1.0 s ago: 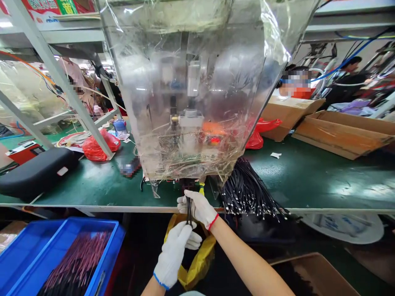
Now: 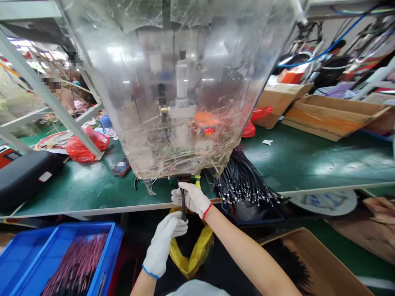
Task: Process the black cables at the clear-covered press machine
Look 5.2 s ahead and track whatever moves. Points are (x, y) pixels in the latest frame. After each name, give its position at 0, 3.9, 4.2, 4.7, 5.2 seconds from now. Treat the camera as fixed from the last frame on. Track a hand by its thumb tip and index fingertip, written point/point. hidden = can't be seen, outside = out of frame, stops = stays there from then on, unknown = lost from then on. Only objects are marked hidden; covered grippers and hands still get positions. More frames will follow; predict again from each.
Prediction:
black cable bunch: (183, 204) hidden (177, 234) (176, 237) (175, 242)
pair of black cables: hidden (191, 223) (187, 214) (186, 208) (185, 202)
right hand: (179, 183)/(178, 190) (187, 209)/(185, 205) (180, 188)/(178, 190) (180, 184)/(179, 194) (180, 181)/(179, 191)

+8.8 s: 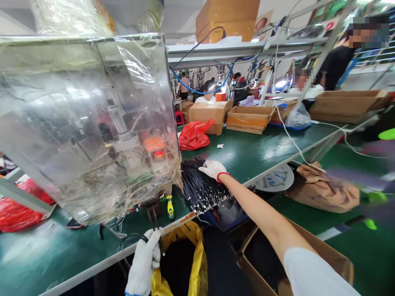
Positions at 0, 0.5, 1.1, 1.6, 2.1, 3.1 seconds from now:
black cable bunch: (131, 239) (128, 243) outside (141, 286) outside outside
pair of black cables: (154, 220) (156, 224) hidden hidden hidden (172, 288)
pair of black cables: hidden (206, 148) (164, 257) (162, 250) (157, 235) (156, 229)
left hand: (160, 232)/(163, 231) (162, 248)/(168, 247) outside (152, 275)/(156, 267) (149, 287)/(153, 278) outside
right hand: (200, 168)/(205, 169) (206, 154)/(204, 148) (155, 242)/(156, 238) (152, 223)/(152, 228) (148, 213)/(147, 219) (171, 253)/(169, 260)

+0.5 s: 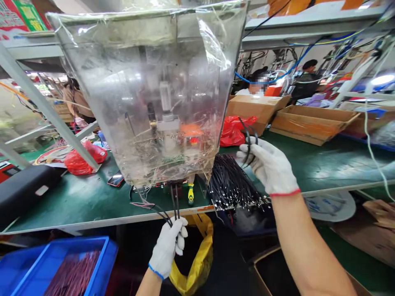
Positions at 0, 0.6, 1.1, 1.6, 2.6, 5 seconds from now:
black cable bunch: (154, 209) (155, 268) (160, 244) (156, 254) (163, 262) (132, 247)
pair of black cables: (175, 203) hidden hidden hidden (179, 258) hidden
pair of black cables: (248, 144) (180, 231) (179, 225) (176, 212) (175, 207) (175, 207)
left hand: (182, 222)/(186, 224) (169, 262)/(172, 262) (170, 240)/(174, 235) (165, 248)/(169, 243) (175, 282)/(180, 293) (148, 256)/(148, 240)
right hand: (249, 150)/(248, 143) (176, 216)/(176, 214) (175, 200)/(174, 205) (172, 190)/(171, 196) (185, 231)/(182, 236) (185, 232)/(191, 233)

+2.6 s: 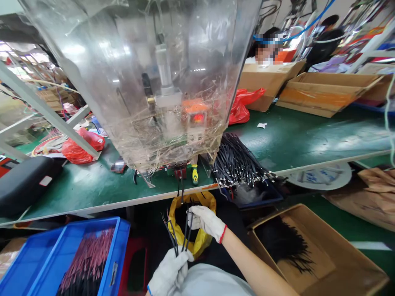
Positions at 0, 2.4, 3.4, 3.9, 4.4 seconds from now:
black cable bunch: (173, 236) (143, 226) (161, 191) (164, 214) (166, 235)
left hand: (185, 251)/(190, 258) (159, 233)/(157, 219) (187, 198)/(186, 198) unknown
right hand: (192, 208)/(189, 213) (191, 209)/(196, 209) (245, 148)/(248, 152) (258, 132)/(255, 135) (241, 154)/(235, 154)

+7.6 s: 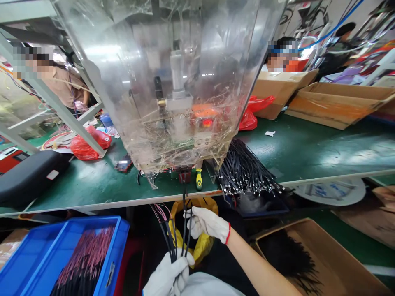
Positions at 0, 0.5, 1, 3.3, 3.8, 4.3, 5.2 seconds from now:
black cable bunch: (169, 238) (168, 234) (173, 233) hidden (152, 230) (159, 192) (165, 252)
pair of black cables: hidden hidden hidden hidden (208, 227) (227, 213) (200, 211)
left hand: (187, 257)/(191, 260) (185, 251)/(186, 258) (186, 247)/(188, 258) unknown
right hand: (193, 208)/(187, 218) (196, 203)/(192, 211) (192, 208)/(191, 211) unknown

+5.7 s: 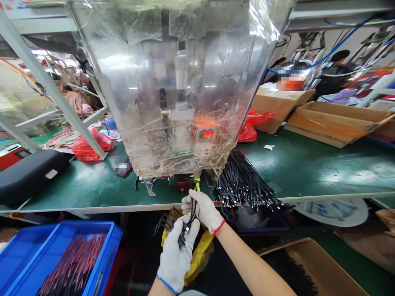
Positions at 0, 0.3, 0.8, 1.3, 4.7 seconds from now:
black cable bunch: (172, 227) (170, 228) (162, 238) (161, 240) (142, 235)
pair of black cables: (193, 210) (194, 206) (195, 206) (193, 205) (187, 200)
left hand: (182, 220)/(183, 215) (182, 225)/(186, 223) (174, 234)/(176, 231) (175, 239)/(180, 240) (159, 242)/(162, 237)
right hand: (190, 189)/(189, 198) (190, 184)/(190, 195) (190, 185)/(190, 194) (191, 186)/(188, 194) (197, 196)/(199, 194)

